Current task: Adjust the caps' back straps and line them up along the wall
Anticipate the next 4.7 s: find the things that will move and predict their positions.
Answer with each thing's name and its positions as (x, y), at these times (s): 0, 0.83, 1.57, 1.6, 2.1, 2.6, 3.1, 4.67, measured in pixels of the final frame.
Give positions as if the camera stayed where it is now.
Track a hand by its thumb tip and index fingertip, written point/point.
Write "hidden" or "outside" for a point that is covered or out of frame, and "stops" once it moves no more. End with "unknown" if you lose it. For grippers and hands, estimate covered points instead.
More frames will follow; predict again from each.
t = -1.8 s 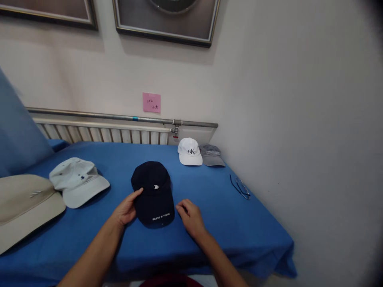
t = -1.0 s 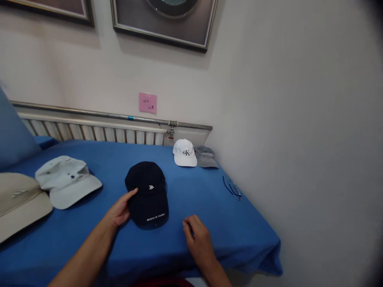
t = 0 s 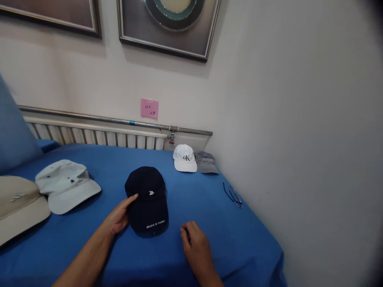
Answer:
navy baseball cap with white lettering: (147, 199) (146, 200) (146, 199) (146, 199) (148, 209) (161, 237) (166, 218) (159, 188)
right hand: (184, 227)/(181, 234) (183, 227)/(180, 233) (184, 229)/(181, 235) (184, 229)/(181, 235) (184, 227)/(182, 229) (188, 213)/(181, 211) (178, 195)/(172, 194) (173, 169)/(169, 171)

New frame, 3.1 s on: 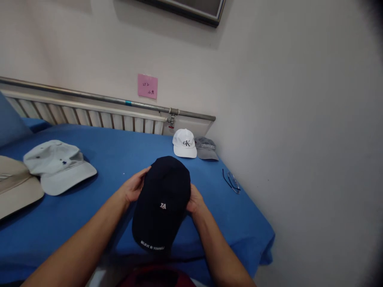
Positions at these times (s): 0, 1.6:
navy baseball cap with white lettering: (163, 203) (156, 173)
left hand: (151, 170)/(159, 172) (145, 161)/(148, 159)
right hand: (176, 181)/(170, 179) (172, 154)/(168, 156)

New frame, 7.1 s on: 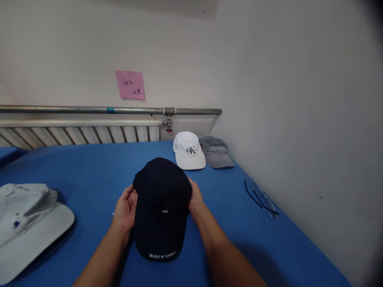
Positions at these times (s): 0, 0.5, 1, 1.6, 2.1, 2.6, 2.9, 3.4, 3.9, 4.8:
navy baseball cap with white lettering: (162, 207) (161, 213) (161, 212) (147, 202) (148, 202) (150, 203) (152, 201) (155, 190) (152, 183) (149, 173)
left hand: (134, 186)/(142, 182) (145, 200)/(149, 194) (143, 189)/(151, 188) (130, 181)/(145, 178) (132, 182)/(150, 177) (133, 183)/(150, 178) (135, 182)/(150, 179) (153, 213)/(158, 200) (142, 206)/(144, 196) (140, 194)/(139, 184)

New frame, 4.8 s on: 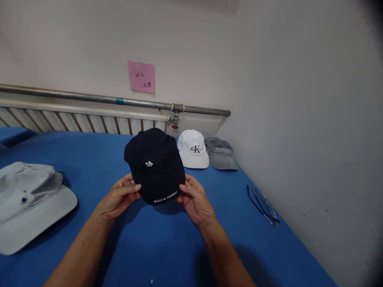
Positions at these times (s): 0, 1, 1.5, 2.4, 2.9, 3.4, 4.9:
navy baseball cap with white lettering: (154, 166) (162, 169) (154, 169) (150, 216) (153, 210) (153, 210) (157, 206)
left hand: (143, 186)/(143, 176) (150, 180)/(147, 170) (142, 183)/(149, 172) (139, 182)/(137, 178) (140, 183)/(140, 180) (129, 169)/(132, 168) (142, 187)/(141, 192)
right hand: (179, 184)/(180, 176) (183, 176)/(181, 175) (190, 171)/(182, 182) (174, 187)/(171, 183) (178, 186)/(177, 185) (176, 190)/(177, 192) (185, 182)/(182, 184)

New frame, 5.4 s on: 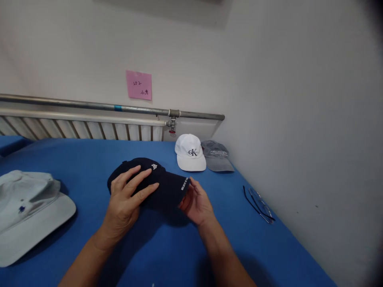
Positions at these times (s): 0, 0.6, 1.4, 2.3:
navy baseball cap with white lettering: (151, 182) (163, 163) (156, 174) (152, 178)
left hand: (138, 190)/(158, 184) (136, 178)/(133, 171) (155, 189)/(150, 182) (139, 181)/(140, 174)
right hand: (189, 175)/(182, 183) (184, 182)/(186, 181) (175, 187)/(177, 183) (174, 185)/(176, 188)

